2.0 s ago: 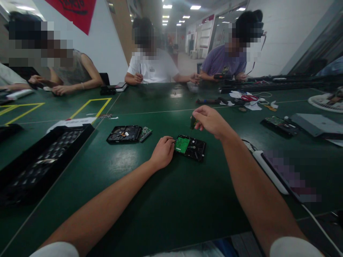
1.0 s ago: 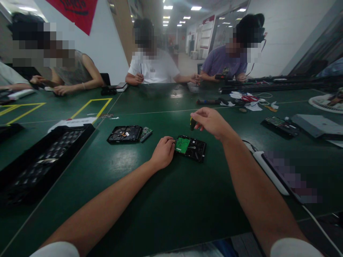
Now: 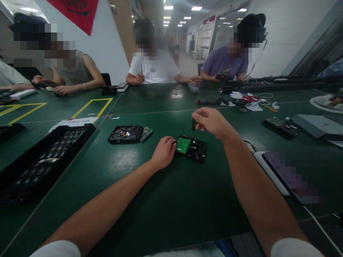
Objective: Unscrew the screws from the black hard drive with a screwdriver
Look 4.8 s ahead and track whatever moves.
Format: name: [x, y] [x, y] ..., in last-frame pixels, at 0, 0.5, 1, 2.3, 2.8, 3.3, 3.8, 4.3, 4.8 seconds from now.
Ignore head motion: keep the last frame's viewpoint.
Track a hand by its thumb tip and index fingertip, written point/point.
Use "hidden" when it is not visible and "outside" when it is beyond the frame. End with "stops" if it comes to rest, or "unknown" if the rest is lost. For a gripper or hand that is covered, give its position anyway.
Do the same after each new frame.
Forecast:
left hand: [175, 144]/[178, 141] [176, 144]/[178, 143] [176, 145]/[177, 143] [184, 153]/[187, 147] [185, 155]/[187, 148] stops

